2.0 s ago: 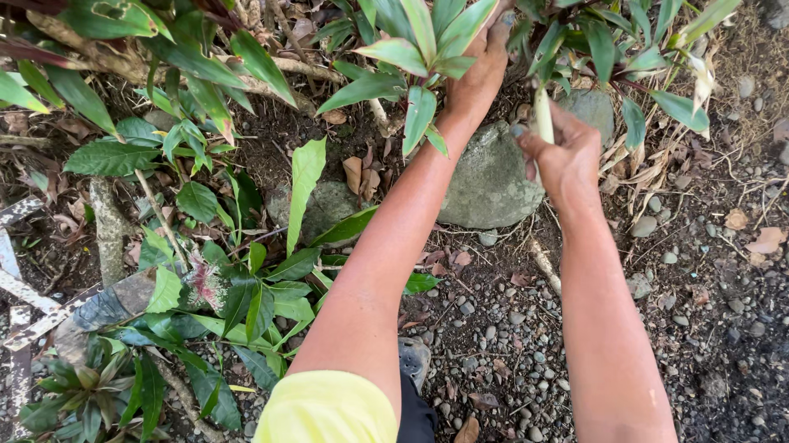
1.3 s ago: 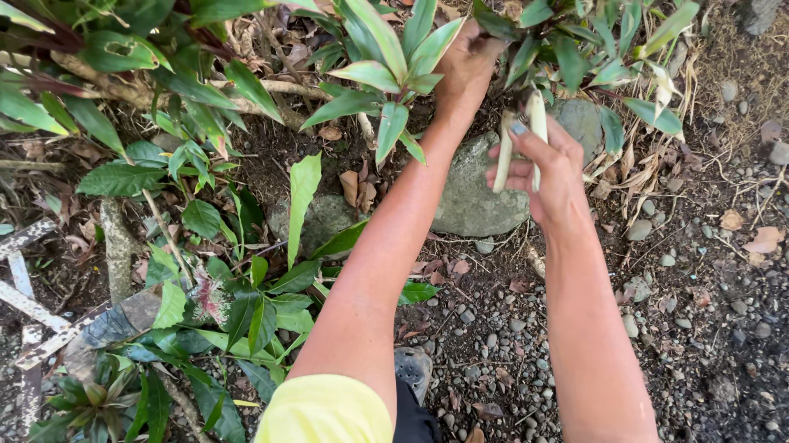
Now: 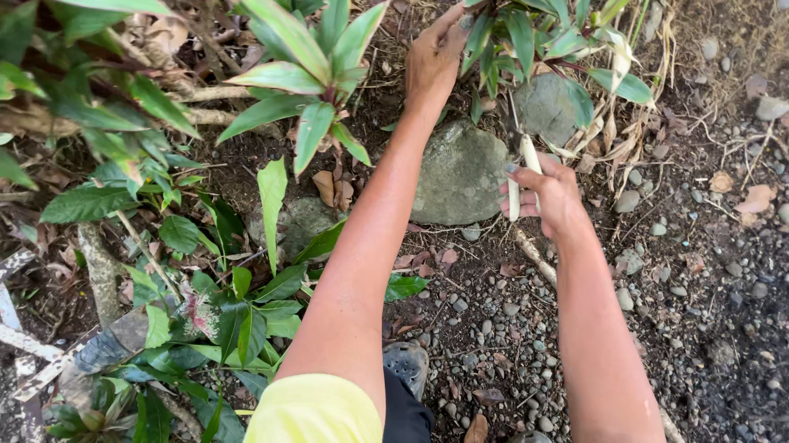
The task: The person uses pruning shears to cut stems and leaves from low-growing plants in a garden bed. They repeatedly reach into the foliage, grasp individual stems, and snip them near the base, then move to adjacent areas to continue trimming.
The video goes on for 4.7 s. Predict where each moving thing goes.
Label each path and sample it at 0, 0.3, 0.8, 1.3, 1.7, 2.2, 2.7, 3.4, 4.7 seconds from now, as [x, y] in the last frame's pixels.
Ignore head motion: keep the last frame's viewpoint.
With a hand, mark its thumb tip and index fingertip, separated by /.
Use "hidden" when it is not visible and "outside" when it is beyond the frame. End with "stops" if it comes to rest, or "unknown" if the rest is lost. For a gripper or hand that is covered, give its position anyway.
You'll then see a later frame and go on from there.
pruning shears with cream handles: [520, 148] [542, 146] [532, 125] [602, 165] [612, 156] [576, 155] [564, 132] [636, 135] [602, 192]
left hand: [458, 31]/[456, 20] [474, 43]/[475, 54] [490, 48]/[476, 37] [563, 97]/[555, 73] [526, 80]/[527, 78] [539, 69]/[531, 76] [499, 124]/[501, 124] [537, 89]/[538, 56] [555, 97]/[572, 80]
right hand: [514, 172]/[510, 161] [546, 186]/[533, 161] [525, 156]/[517, 141] [591, 192]/[585, 179] [608, 187]/[595, 167] [574, 191]/[565, 169] [546, 176]/[565, 132] [612, 178]/[615, 145] [609, 231]/[587, 201]

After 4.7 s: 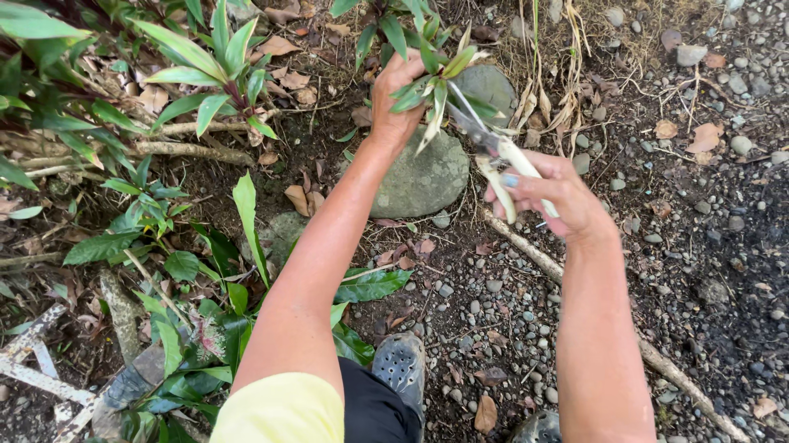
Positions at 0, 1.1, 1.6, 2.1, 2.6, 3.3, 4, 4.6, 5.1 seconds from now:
pruning shears with cream handles: [496, 150] [483, 141] [497, 121] [466, 101] [457, 115] [456, 117] [509, 130] [440, 159] [463, 124]
left hand: [440, 83]/[445, 64] [447, 86]/[449, 71] [420, 73]/[420, 61] [410, 82]/[410, 73] [408, 83]/[408, 63] [412, 77]/[415, 70] [388, 79]/[388, 71] [394, 80]/[394, 91] [415, 92]/[421, 84]
right hand: [510, 182]/[491, 162] [494, 172]/[479, 153] [502, 152]/[489, 136] [459, 142]/[468, 101] [456, 159]/[466, 102] [453, 166]/[461, 116] [500, 156]/[494, 143] [443, 188]/[439, 160] [457, 155]/[461, 123]

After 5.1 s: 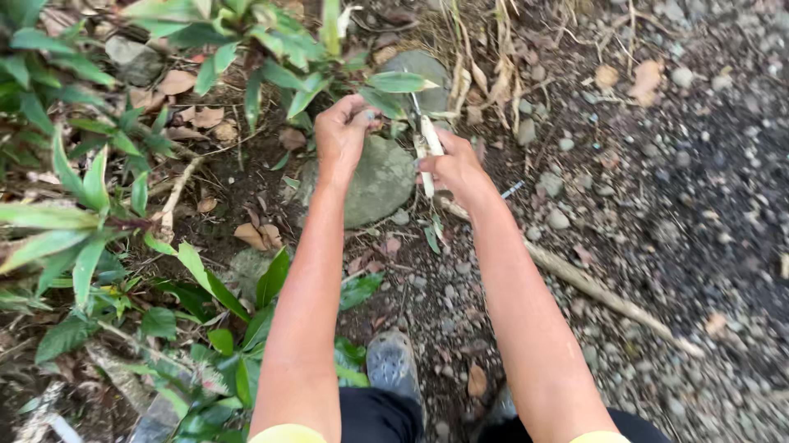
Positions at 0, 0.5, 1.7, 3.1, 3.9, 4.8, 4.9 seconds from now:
pruning shears with cream handles: [422, 133] [585, 26] outside outside outside outside outside
left hand: [370, 111]/[374, 103] outside outside outside outside outside outside
right hand: [422, 165]/[420, 131] [583, 74]/[575, 42] outside outside outside outside outside

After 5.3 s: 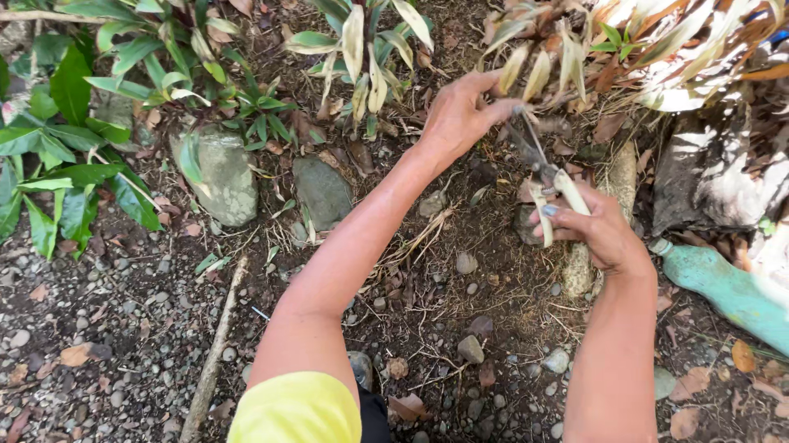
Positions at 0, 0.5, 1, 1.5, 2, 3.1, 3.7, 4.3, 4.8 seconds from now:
pruning shears with cream handles: [547, 178] [537, 168] [535, 151] [544, 154] [560, 152] [578, 155] [542, 137] [518, 123] [538, 115]
small withered plant with yellow-brown leaves: [540, 52] [505, 54] [526, 43] [570, 34] [537, 34] [552, 35] [523, 18] [525, 29] [513, 25]
left hand: [508, 113]/[503, 94] [489, 66]/[498, 47] [484, 54]/[501, 29] [559, 35]/[560, 14] [520, 34]/[528, 18] [537, 35]/[545, 29] [501, 18]/[507, 16] [507, 43]/[511, 38] [499, 36]/[500, 32]
right hand: [551, 212]/[544, 191] [545, 205]/[528, 173] [541, 188]/[530, 158] [555, 197]/[538, 162] [564, 195]/[553, 160] [570, 199]/[569, 168] [512, 175]/[553, 126] [499, 147]/[537, 105] [514, 143]/[539, 108]

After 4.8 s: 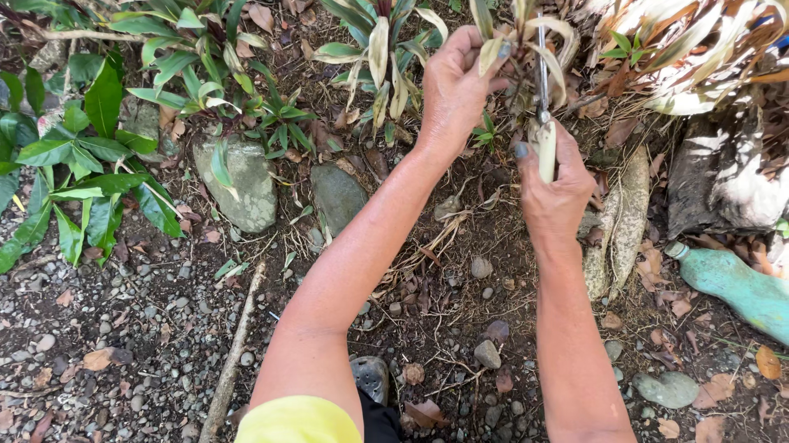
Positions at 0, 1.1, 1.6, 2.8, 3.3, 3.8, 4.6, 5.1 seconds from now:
pruning shears with cream handles: [544, 123] [546, 125] [558, 125] [564, 161] [576, 149] [559, 147] [540, 131] [526, 115]
left hand: [504, 47]/[506, 43] [532, 33]/[541, 23] [506, 17]/[497, 12] [503, 44]/[515, 30] [548, 42]/[526, 13] [519, 43]/[494, 35] [485, 70]/[494, 46] [475, 72]/[488, 68]
right hand: [520, 151]/[545, 117] [526, 159]/[542, 123] [534, 162]/[553, 122] [556, 201]/[552, 168] [560, 190]/[565, 159] [550, 194]/[555, 150] [532, 178]/[544, 129] [523, 160]/[534, 110]

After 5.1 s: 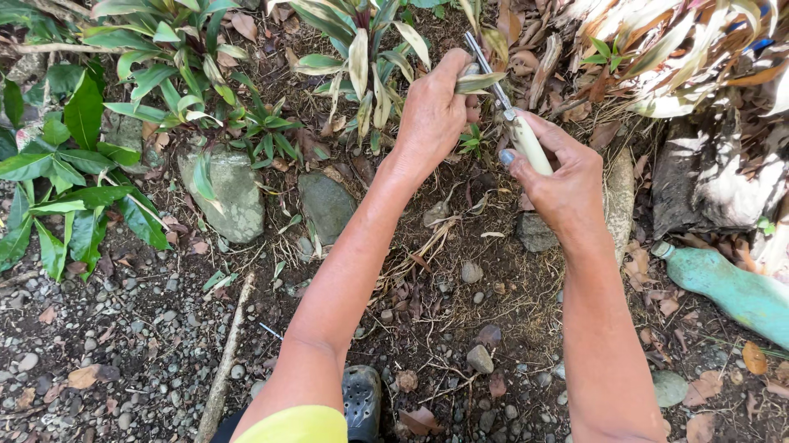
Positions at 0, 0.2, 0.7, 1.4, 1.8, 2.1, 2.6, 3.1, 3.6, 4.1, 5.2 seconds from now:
pruning shears with cream handles: [513, 119] [537, 133] [585, 159] [553, 163] [579, 157] [561, 155] [573, 155] [554, 162] [562, 170] [559, 168] [566, 178]
left hand: [461, 79]/[474, 75] [456, 71]/[472, 64] [533, 45]/[561, 51] [510, 60]/[519, 46] [503, 58]/[514, 45] [515, 69]/[525, 56] [493, 61]/[498, 49] [501, 74]/[510, 68] [516, 58]/[531, 49] [506, 78]/[511, 57] [476, 133]/[485, 130]
right hand: [512, 164]/[521, 115] [527, 172]/[536, 133] [576, 203]/[571, 185] [546, 205]/[558, 162] [569, 201]/[575, 165] [556, 200]/[554, 171] [565, 193]/[565, 166] [554, 203]/[561, 162] [562, 212]/[563, 172] [562, 212]/[560, 172] [571, 220]/[568, 188]

